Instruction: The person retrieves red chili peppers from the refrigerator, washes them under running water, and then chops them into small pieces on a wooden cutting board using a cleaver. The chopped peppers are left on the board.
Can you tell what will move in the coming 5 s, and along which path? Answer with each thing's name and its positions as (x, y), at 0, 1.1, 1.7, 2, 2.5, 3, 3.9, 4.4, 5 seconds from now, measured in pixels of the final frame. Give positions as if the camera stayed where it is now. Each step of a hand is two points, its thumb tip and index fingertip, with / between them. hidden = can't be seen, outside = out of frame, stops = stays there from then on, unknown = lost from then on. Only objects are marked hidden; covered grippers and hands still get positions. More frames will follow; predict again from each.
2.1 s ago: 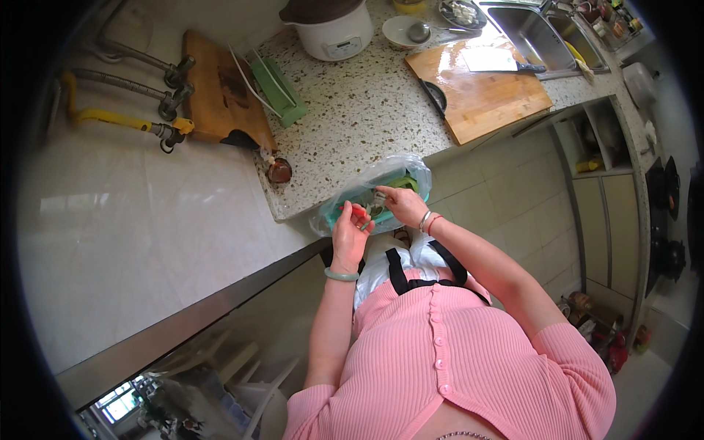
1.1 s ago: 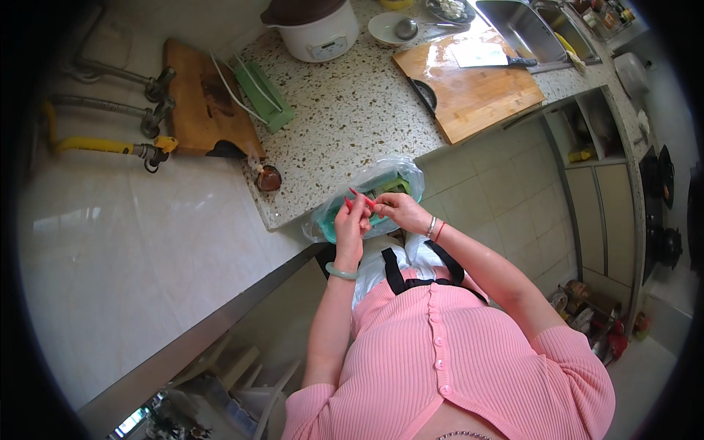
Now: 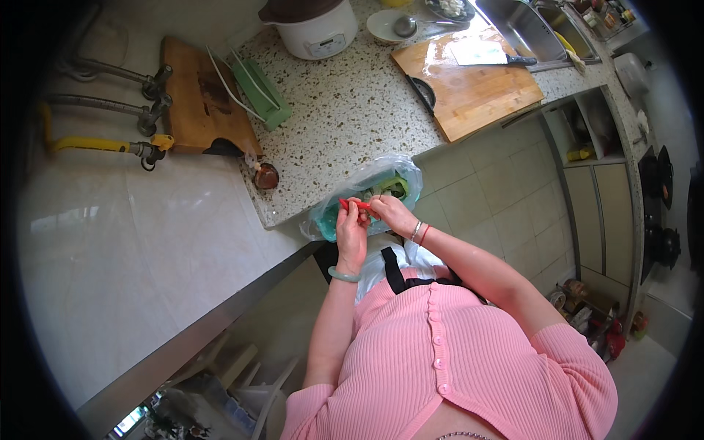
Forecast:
bunch of red chili peppers: (355, 205) (367, 211) (360, 209) (369, 206) (497, 174) (601, 224) (640, 232) (637, 241) (635, 243)
left hand: (347, 202)/(357, 201) (377, 211)/(373, 209) (366, 205)/(368, 203) (363, 199)/(372, 193) (503, 171)/(505, 169) (606, 221)/(604, 221) (643, 232)/(642, 234) (640, 240)/(639, 241) (638, 242)/(638, 244)
right hand: (371, 203)/(373, 214) (378, 193)/(383, 205) (379, 189)/(379, 203) (383, 197)/(381, 204) (518, 171)/(491, 169) (620, 241)/(612, 234) (651, 240)/(646, 244) (651, 229)/(650, 237) (650, 229)/(649, 236)

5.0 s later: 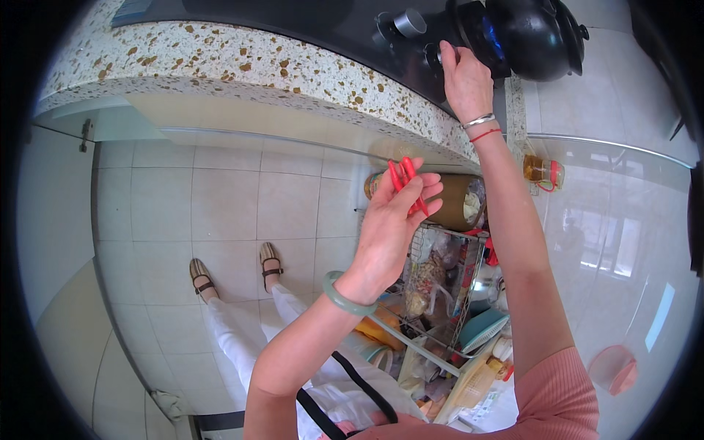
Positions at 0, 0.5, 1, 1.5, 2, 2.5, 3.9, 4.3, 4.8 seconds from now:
bunch of red chili peppers: (406, 184) (400, 188) (370, 202) (102, 357) hidden hidden hidden hidden hidden
left hand: (414, 178)/(421, 163) (406, 182)/(414, 167) (378, 197)/(387, 180) (92, 350)/(102, 324) unknown
right hand: (442, 44)/(452, 58) (443, 46)/(453, 56) (463, 64)/(468, 62) (145, 320)/(149, 318) unknown

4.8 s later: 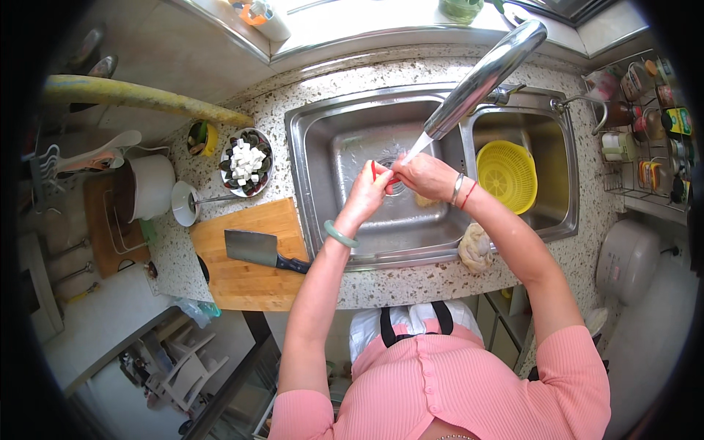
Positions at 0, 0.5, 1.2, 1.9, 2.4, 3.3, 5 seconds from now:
bunch of red chili peppers: (384, 174) (382, 178) (387, 178) (395, 172) (393, 162) (395, 163) (258, 263)
left hand: (390, 169)/(388, 174) (389, 169)/(388, 178) (387, 168)/(388, 175) (404, 171)/(408, 180) (403, 160)/(412, 159) (385, 152)/(400, 159) (261, 267)/(261, 253)
right hand: (398, 178)/(402, 175) (396, 182)/(398, 180) (403, 172)/(406, 178) (394, 158)/(390, 166) (413, 143)/(406, 145) (446, 145)/(435, 136) (309, 257)/(301, 238)

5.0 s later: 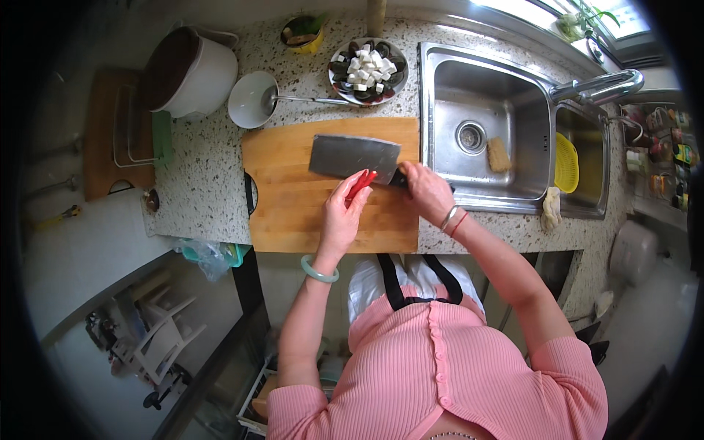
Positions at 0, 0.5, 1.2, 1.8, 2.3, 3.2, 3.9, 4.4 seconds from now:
steel cleaver with black handle: (363, 161) (414, 154) (411, 197) (408, 200) (399, 198) (396, 201) (387, 204) (397, 203)
left hand: (367, 188)/(365, 173) (359, 195)/(346, 181) (373, 198)/(367, 190) (374, 193)/(372, 189) (349, 200)/(342, 192) (364, 190)/(359, 185) (360, 196)/(356, 187) (357, 192)/(353, 183)
right hand: (408, 192)/(406, 167) (434, 203)/(431, 203) (440, 231)/(441, 223) (437, 234)/(439, 229) (431, 231)/(432, 225) (428, 236)/(427, 225) (428, 235)/(422, 219) (428, 239)/(425, 227)

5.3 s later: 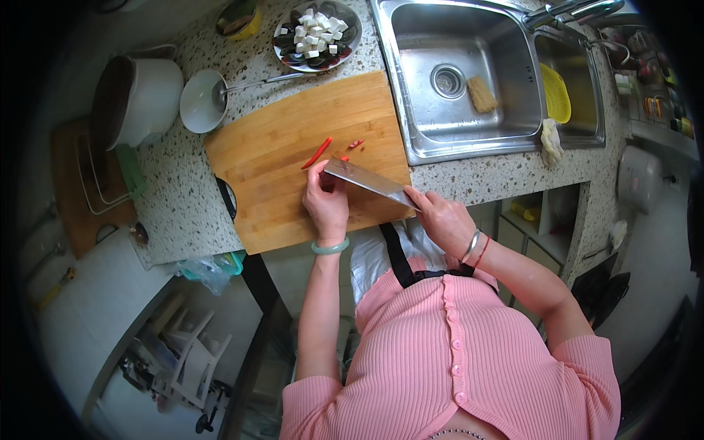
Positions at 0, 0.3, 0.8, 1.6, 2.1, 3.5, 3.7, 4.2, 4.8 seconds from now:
steel cleaver with black handle: (373, 184) (371, 185) (369, 186) (365, 186) (360, 180) (391, 166) (390, 175) (406, 174) (412, 162)
red chili scraps: (355, 144) (355, 144) (355, 144) (355, 144) (355, 144) (355, 144) (355, 144) (355, 144) (375, 144)
left hand: (338, 171)/(329, 166) (337, 172)/(328, 167) (340, 176)/(332, 169) (340, 179)/(334, 170) (341, 177)/(334, 168) (337, 174)/(333, 167) (337, 174)/(334, 169) (348, 154)/(345, 151) (372, 152)/(362, 141)
right hand: (420, 212)/(410, 188) (418, 214)/(408, 189) (418, 216)/(409, 190) (419, 212)/(408, 186) (411, 203)/(400, 176) (433, 197)/(426, 182) (437, 203)/(427, 182) (451, 186)/(442, 165) (434, 188)/(445, 204)

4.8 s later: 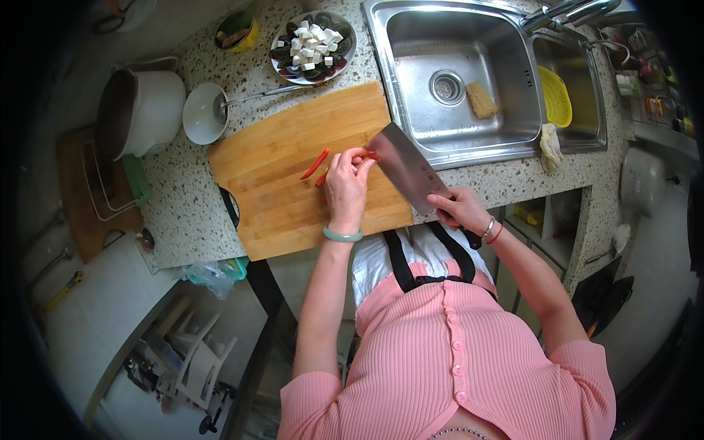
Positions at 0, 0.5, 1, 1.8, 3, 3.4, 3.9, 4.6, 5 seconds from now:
bunch of red chili peppers: (319, 169) (319, 169) (319, 169) (319, 169) (319, 169) (326, 175) (340, 175) (338, 174) (339, 164)
steel cleaver with black handle: (409, 170) (397, 172) (406, 166) (320, 204) (242, 226) (385, 137) (375, 158) (388, 151) (392, 160)
red chili scraps: (370, 156) (347, 165) (331, 173) (197, 297) hidden hidden hidden hidden hidden
left hand: (370, 162)/(359, 151) (357, 160)/(352, 158) (353, 161)/(346, 157) (231, 255)/(233, 251) (208, 278)/(199, 284) (340, 192)/(321, 165) (348, 180)/(333, 164) (346, 178)/(333, 168) (359, 170)/(352, 170)
right hand: (431, 197)/(442, 212) (422, 200)/(433, 214) (429, 195)/(440, 209) (356, 231)/(369, 240) (277, 248)/(286, 246) (413, 175)/(415, 172) (413, 182)/(409, 171) (421, 183)/(419, 180) (424, 191)/(425, 190)

